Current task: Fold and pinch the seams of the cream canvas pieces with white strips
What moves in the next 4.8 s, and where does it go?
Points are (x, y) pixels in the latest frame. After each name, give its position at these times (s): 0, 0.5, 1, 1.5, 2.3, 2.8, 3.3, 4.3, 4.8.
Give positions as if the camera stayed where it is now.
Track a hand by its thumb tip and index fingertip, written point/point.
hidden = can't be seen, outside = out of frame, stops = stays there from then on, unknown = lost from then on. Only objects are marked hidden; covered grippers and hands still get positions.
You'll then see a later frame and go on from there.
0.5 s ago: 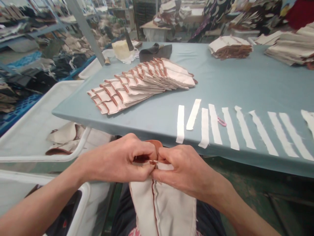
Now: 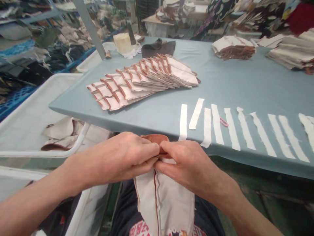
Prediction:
cream canvas piece with brown lining: (163, 197) (172, 199) (183, 199) (198, 209) (199, 213) (188, 216) (170, 195) (161, 186) (163, 188)
left hand: (153, 159)/(146, 168) (154, 163)/(161, 166) (159, 162)/(171, 162) (190, 171)/(172, 179) (211, 180)/(173, 182) (185, 187)/(159, 190) (147, 156)/(133, 164) (161, 159)/(156, 171) (169, 173)/(155, 170)
right hand: (157, 160)/(162, 163) (154, 175)/(172, 172) (174, 162)/(180, 178) (197, 175)/(199, 190) (197, 175)/(198, 190) (183, 204)/(194, 180) (184, 172)/(203, 174) (171, 160)/(172, 162) (167, 160)/(178, 169)

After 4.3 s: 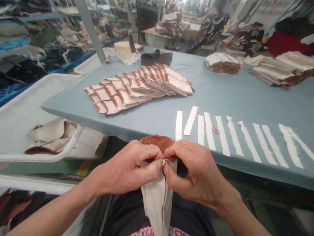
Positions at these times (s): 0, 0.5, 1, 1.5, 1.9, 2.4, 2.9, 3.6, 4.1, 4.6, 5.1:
cream canvas piece with brown lining: (158, 190) (159, 192) (164, 196) (188, 201) (183, 202) (188, 202) (184, 200) (166, 206) (164, 202) (164, 196) (158, 169)
left hand: (158, 163)/(153, 175) (166, 176)/(152, 174) (166, 168)/(158, 178) (174, 169)/(168, 175) (165, 168)/(165, 175) (171, 163)/(175, 171) (171, 171)/(180, 170) (164, 173)/(172, 174) (165, 170)/(171, 172) (166, 171)/(159, 175) (153, 154)/(143, 163)
right hand: (167, 164)/(168, 166) (164, 164)/(174, 173) (165, 170)/(176, 175) (174, 166)/(186, 173) (177, 166)/(176, 171) (179, 169)/(193, 175) (186, 164)/(188, 184) (176, 167)/(189, 182) (173, 174)/(182, 182) (172, 169)/(174, 175) (154, 152)/(156, 143)

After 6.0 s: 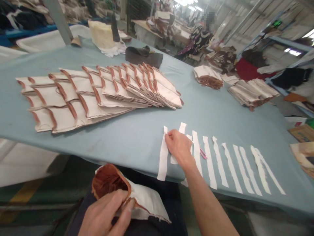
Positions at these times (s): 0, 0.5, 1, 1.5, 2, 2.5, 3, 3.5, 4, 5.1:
cream canvas piece with brown lining: (128, 222) (123, 215) outside outside outside outside outside outside outside outside
white fabric strip: (163, 154) (169, 157) (168, 206) outside outside outside outside outside outside outside
right hand: (168, 135)/(167, 138) (179, 157)/(167, 156) (186, 219)/(179, 229) outside outside outside outside outside outside outside

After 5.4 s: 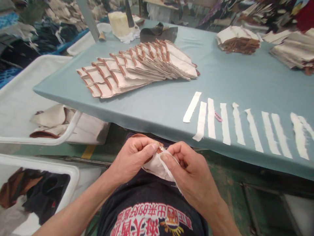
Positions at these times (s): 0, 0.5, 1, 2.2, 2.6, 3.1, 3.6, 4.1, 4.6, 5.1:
cream canvas piece with brown lining: (157, 165) (155, 165) (153, 164) (157, 158) (157, 164) (156, 168) (160, 176) (160, 181) (161, 174) (158, 181)
white fabric strip: (169, 169) (168, 169) (166, 163) (172, 176) (174, 178) (172, 179) (173, 195) (170, 199) (165, 194) (168, 195)
left hand: (162, 146)/(160, 158) (161, 143)/(160, 155) (160, 143)/(158, 156) (161, 156)/(162, 155) (161, 155)/(164, 156) (164, 152)/(167, 157) (162, 155)/(175, 164) (163, 160)/(166, 162) (157, 158)/(168, 163) (156, 158)/(169, 155)
right hand: (165, 157)/(166, 164) (164, 152)/(166, 159) (162, 151)/(165, 158) (161, 151)/(164, 153) (162, 153)/(166, 152) (164, 152)/(173, 149) (167, 164)/(171, 138) (175, 161)/(188, 168) (170, 160)/(176, 162) (174, 161)/(180, 166)

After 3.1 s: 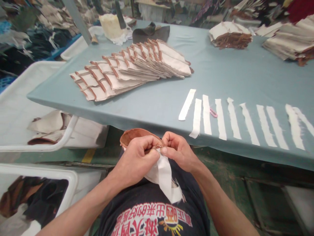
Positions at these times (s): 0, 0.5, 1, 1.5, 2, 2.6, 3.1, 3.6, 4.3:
cream canvas piece with brown lining: (150, 167) (151, 175) (152, 180) (152, 173) (150, 180) (145, 180) (148, 184) (161, 185) (156, 176)
white fabric strip: (166, 177) (163, 193) (162, 197) (157, 192) (160, 193) (154, 201) (154, 209) (150, 208) (156, 215)
left hand: (157, 151)/(161, 156) (153, 154)/(167, 162) (155, 159)/(157, 161) (150, 157)/(160, 162) (149, 157)/(160, 153) (154, 163)/(138, 166) (168, 164)/(141, 170) (162, 163)/(145, 171) (153, 185)/(134, 201)
right hand: (157, 151)/(167, 147) (157, 162)/(161, 136) (167, 159)/(179, 165) (161, 159)/(168, 160) (166, 160)/(171, 164) (166, 163)/(166, 171) (162, 165)/(167, 174) (167, 160)/(165, 176) (164, 195)/(170, 187)

